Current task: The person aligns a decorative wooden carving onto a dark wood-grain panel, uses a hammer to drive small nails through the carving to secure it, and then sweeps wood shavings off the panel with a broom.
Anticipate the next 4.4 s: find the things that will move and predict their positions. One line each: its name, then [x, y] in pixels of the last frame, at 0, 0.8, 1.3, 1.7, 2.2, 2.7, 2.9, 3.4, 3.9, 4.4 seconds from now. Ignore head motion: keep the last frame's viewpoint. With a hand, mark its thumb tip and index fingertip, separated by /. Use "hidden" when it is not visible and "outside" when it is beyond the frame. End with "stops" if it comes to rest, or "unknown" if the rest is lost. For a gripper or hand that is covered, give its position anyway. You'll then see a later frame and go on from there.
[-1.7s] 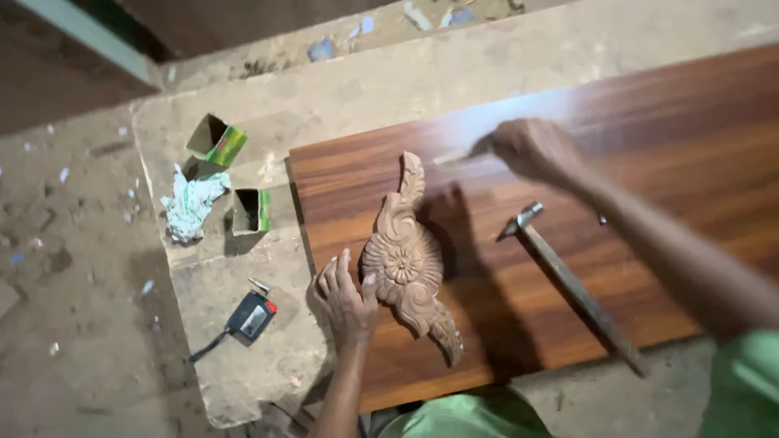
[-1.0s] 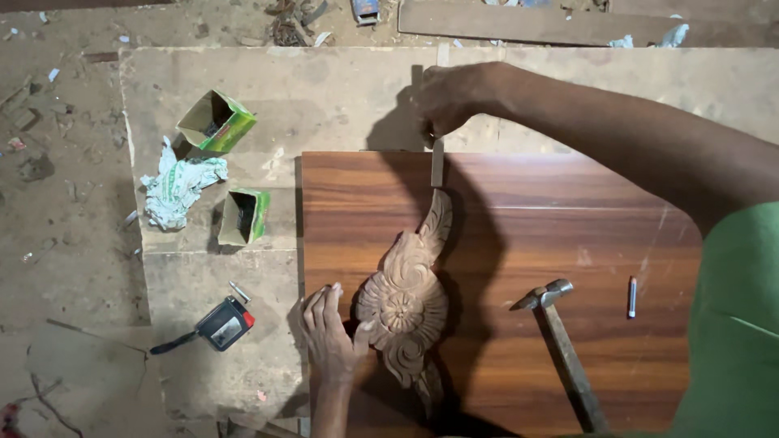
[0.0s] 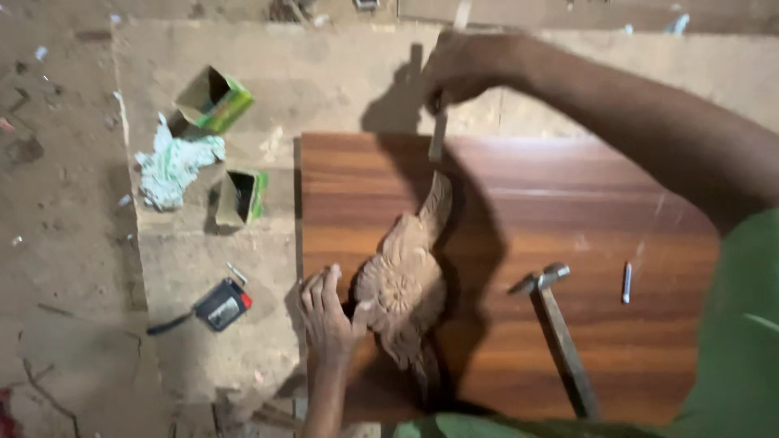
thin wooden strip: [442, 116] [418, 388] [360, 374] [364, 368] [365, 369] [364, 370] [364, 370] [367, 360] stops
decorative wooden carving: [399, 290] [399, 290] [399, 290] [399, 290] [399, 290] [399, 290] [399, 290] [399, 290] [408, 273] [407, 276]
left hand: [369, 297]/[331, 267] [334, 338]/[316, 314] [319, 366]/[310, 352] [314, 364]/[302, 351] [316, 369]/[299, 351] [316, 367]/[300, 352] stops
right hand: [440, 105]/[432, 113] [432, 410]/[426, 390] [360, 398]/[351, 383] [362, 392]/[347, 379] [362, 389]/[349, 377] [359, 388]/[349, 380] [359, 388]/[349, 381] [436, 396]/[438, 392] [460, 388]/[461, 373] [462, 379]/[466, 365]

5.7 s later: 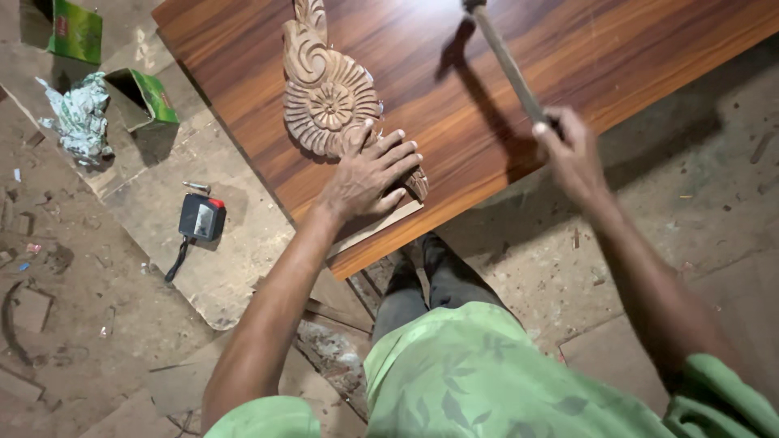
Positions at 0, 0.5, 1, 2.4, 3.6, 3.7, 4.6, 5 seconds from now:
thin wooden strip: [380, 226] [380, 226] [380, 226] [380, 226] hidden hidden [222, 21] [220, 12]
wooden-handled hammer: [517, 83] [534, 198] [484, 221] [557, 261] [488, 105] stops
decorative wooden carving: [331, 105] [333, 104] [334, 103] [333, 100] [312, 88] stops
left hand: [404, 193]/[417, 155] [411, 188]/[423, 160] [409, 183]/[423, 160] [411, 179]/[423, 152] [325, 158]/[318, 136] [304, 132]/[293, 108] [208, 48]/[164, 51] [209, 49]/[169, 53]
right hand: [540, 130]/[539, 124] [522, 232]/[522, 224] [502, 267]/[500, 234] [504, 276]/[509, 248] [360, 133]/[335, 104] [330, 116]/[296, 94] [243, 21]/[210, 4] [229, 10]/outside

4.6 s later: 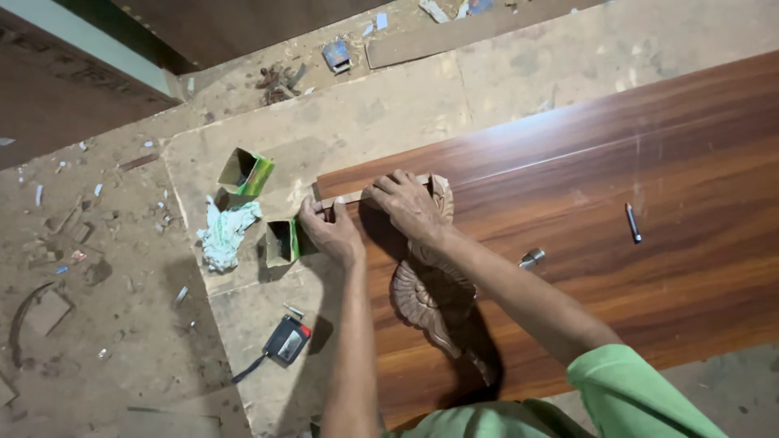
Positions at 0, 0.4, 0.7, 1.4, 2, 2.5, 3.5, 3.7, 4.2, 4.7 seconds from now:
wooden-handled hammer: [536, 262] [536, 262] [536, 262] [536, 262] [536, 262] [541, 255] [558, 237] [497, 239] [503, 227] [535, 223]
left hand: [339, 196]/[305, 192] [339, 196]/[307, 192] [341, 196]/[309, 193] [342, 191]/[305, 186] [372, 192]/[336, 183] [443, 219]/[427, 202] [442, 219]/[426, 202] [438, 217]/[424, 202] [438, 214]/[424, 202] [427, 203]/[414, 189]
right hand: [383, 200]/[363, 184] [377, 194]/[363, 178] [396, 194]/[386, 177] [448, 199]/[455, 167] [441, 196]/[461, 144] [494, 238]/[514, 206] [560, 272]/[557, 263] [512, 264]/[506, 228] [519, 257]/[517, 228] [542, 255]/[548, 221]

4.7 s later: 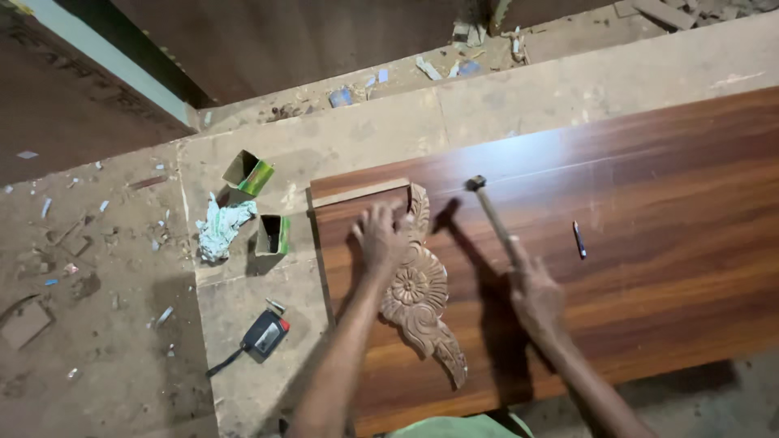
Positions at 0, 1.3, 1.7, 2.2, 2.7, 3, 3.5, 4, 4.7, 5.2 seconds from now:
thin wooden strip: [360, 192] [461, 414] [455, 412] [455, 412] [502, 291] [432, 161] [413, 174] [412, 172] [488, 280] [521, 302]
wooden-handled hammer: [509, 246] [553, 277] stops
left hand: [409, 220]/[398, 208] [407, 313]/[408, 291] [376, 297]/[369, 272] [377, 300]/[369, 274] [365, 239]/[343, 212] [369, 254]/[346, 226] [371, 262]/[346, 236] [370, 258]/[347, 235] [365, 260]/[357, 240] [307, 328]/[269, 299]
right hand: [513, 272]/[517, 239] [469, 434]/[465, 422] [463, 425]/[462, 418] [462, 427]/[457, 419] [515, 300]/[514, 294] [434, 141]/[435, 148] [408, 169]/[414, 175] [404, 170]/[407, 179] [498, 282]/[499, 270] [435, 300]/[428, 297]

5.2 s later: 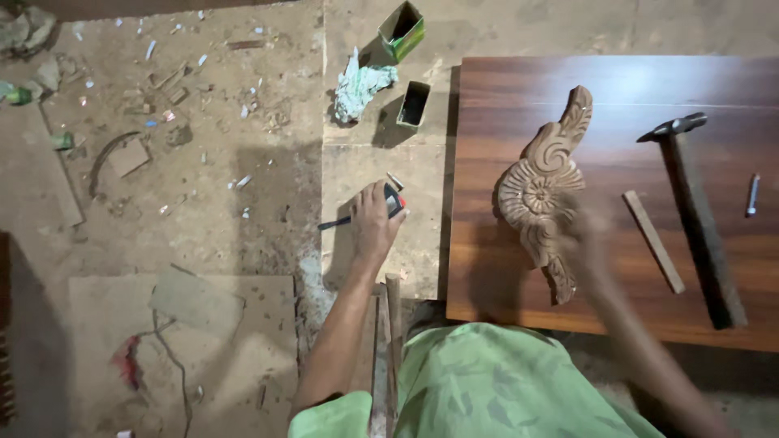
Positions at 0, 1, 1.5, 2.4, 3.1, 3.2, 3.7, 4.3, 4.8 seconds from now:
thin wooden strip: [654, 241] [654, 241] [654, 241] [654, 241] [654, 241] [654, 241] [654, 241] [643, 229] [398, 197]
black and red tape measure: [388, 202] [370, 207] [381, 200] [377, 209] [369, 144] [372, 146] [371, 157] stops
left hand: [412, 215]/[385, 177] [383, 210]/[381, 200] [394, 201]/[390, 193] [390, 209]/[388, 201] [391, 140]/[357, 126] [382, 152]/[364, 133] [390, 193]/[393, 184] [440, 214]/[440, 196] [402, 198]/[398, 181]
right hand: [558, 219]/[552, 214] [536, 226]/[546, 207] [545, 228]/[569, 209] [547, 226]/[565, 208] [545, 224]/[564, 205] [544, 224]/[563, 206] [557, 234]/[582, 214] [644, 242]/[650, 225] [667, 235]/[703, 216]

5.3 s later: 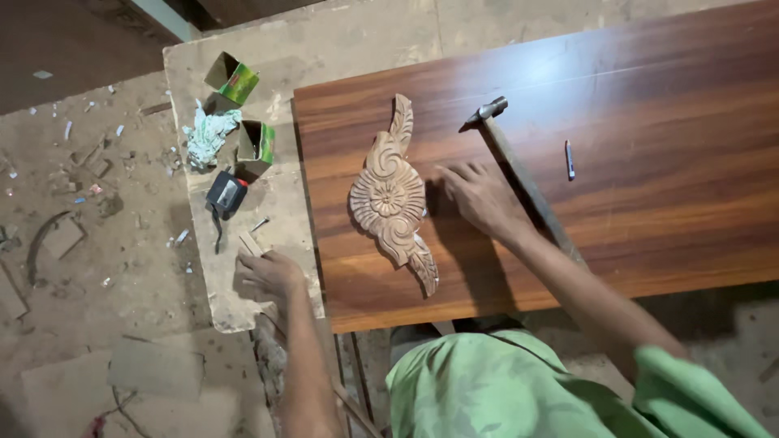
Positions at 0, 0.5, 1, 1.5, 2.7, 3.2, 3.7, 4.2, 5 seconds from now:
thin wooden strip: [253, 248] [261, 254] [259, 249] [260, 250] [258, 249] [258, 248] [258, 249] [258, 247] [271, 269]
left hand: [265, 254]/[238, 251] [292, 258]/[262, 257] [295, 257]/[267, 257] [295, 255]/[267, 254] [293, 252]/[268, 252] [292, 251]/[265, 250] [294, 251]/[268, 250] [293, 250]/[266, 249] [413, 297]/[401, 267]
right hand: [454, 186]/[442, 166] [441, 168]/[420, 156] [446, 117]/[415, 102] [444, 175]/[451, 169] [453, 245]/[421, 227] [465, 240]/[432, 236] [473, 196]/[434, 195] [474, 278]/[456, 266] [534, 197]/[553, 189]

